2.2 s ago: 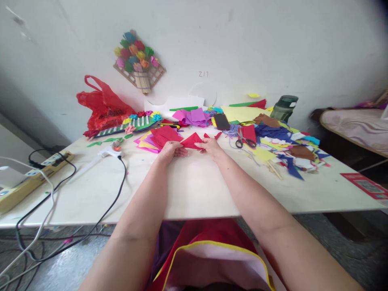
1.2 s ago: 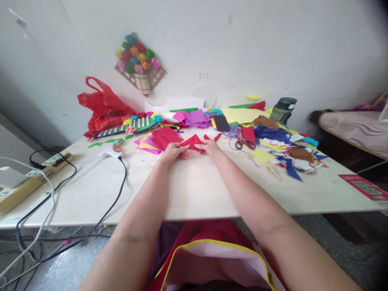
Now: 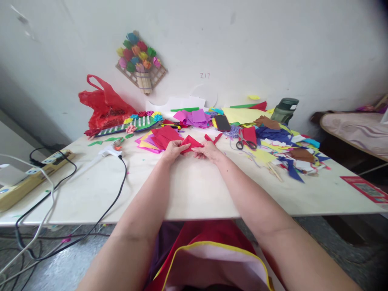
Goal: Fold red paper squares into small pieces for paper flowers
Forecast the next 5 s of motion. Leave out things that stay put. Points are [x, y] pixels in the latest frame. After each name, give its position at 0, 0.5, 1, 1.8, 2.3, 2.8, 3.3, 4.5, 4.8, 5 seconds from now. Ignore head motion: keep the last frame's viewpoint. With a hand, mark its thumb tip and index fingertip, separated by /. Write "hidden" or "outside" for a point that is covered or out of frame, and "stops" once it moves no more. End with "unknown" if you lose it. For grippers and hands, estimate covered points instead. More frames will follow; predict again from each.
red paper square: [191, 144] [191, 145] [193, 149] [195, 151] [192, 148] stops
right hand: [191, 149]/[195, 151] [193, 146]/[195, 146] [194, 144]/[194, 146] [194, 141]/[200, 149] [194, 147]/[197, 150] stops

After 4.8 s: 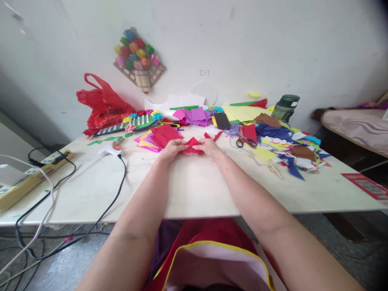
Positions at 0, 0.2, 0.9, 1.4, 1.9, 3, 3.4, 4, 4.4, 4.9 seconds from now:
right hand: [191, 147]/[195, 147] [191, 147]/[194, 146] [193, 146]/[191, 143] [197, 147]/[191, 145] [196, 138]/[196, 144] [191, 147]/[196, 150] [191, 148]/[196, 150] [191, 148]/[195, 150] [191, 147]/[194, 150] [194, 140]/[194, 147]

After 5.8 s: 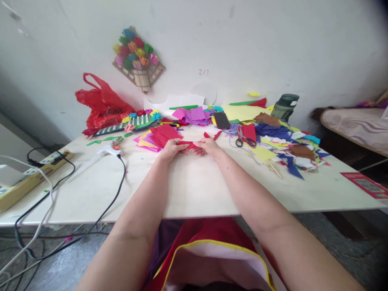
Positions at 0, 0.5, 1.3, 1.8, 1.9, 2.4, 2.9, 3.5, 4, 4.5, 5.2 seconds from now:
left hand: [190, 146]/[188, 145] [190, 146]/[189, 146] [188, 146]/[188, 143] [187, 146]/[187, 142] [186, 146]/[187, 142] [185, 146]/[187, 142] [184, 146]/[186, 143] [185, 146]/[186, 141] [192, 147]/[187, 152] stops

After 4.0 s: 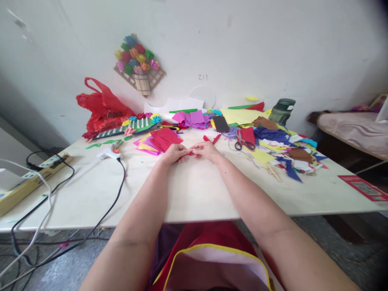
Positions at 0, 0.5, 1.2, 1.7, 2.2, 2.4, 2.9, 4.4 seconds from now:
left hand: [192, 150]/[187, 155] [191, 149]/[184, 155] [192, 149]/[187, 156] [194, 150]/[189, 155] [192, 148]/[184, 155] [191, 147]/[182, 154] [179, 137]/[180, 150] [192, 149]/[184, 156]
right hand: [191, 152]/[190, 149] [194, 145]/[198, 150] [194, 145]/[195, 150] [191, 147]/[195, 152] [191, 146]/[195, 150] [191, 146]/[195, 151] [192, 145]/[197, 149] [198, 139]/[198, 148]

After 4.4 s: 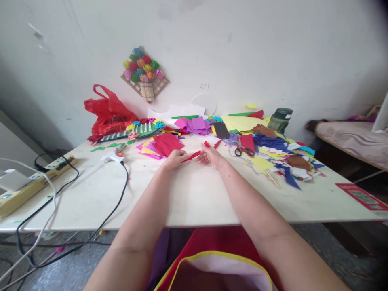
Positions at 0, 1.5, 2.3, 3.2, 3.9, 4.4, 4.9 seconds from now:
left hand: [193, 154]/[186, 161] [200, 157]/[191, 163] [197, 155]/[191, 161] [186, 145]/[183, 154] [188, 147]/[185, 151] [187, 145]/[182, 149] [189, 147]/[187, 151]
right hand: [200, 145]/[199, 154] [196, 150]/[200, 154] [195, 152]/[198, 154] [197, 147]/[198, 151] [197, 149]/[197, 152] [193, 151]/[195, 156] [192, 152]/[193, 155]

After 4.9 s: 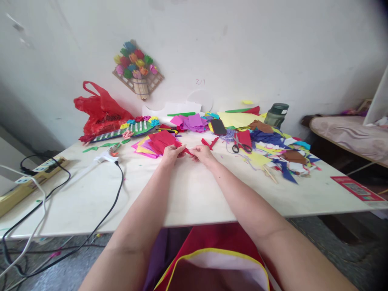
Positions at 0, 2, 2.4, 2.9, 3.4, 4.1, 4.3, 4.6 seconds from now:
red paper square: [189, 152] hidden [215, 142] stops
left hand: [186, 145]/[183, 149] [187, 146]/[186, 151] [188, 147]/[186, 152] [176, 148]/[177, 146] [170, 153]/[170, 146] [165, 150]/[168, 151] [164, 144]/[165, 145] [174, 141]/[175, 143]

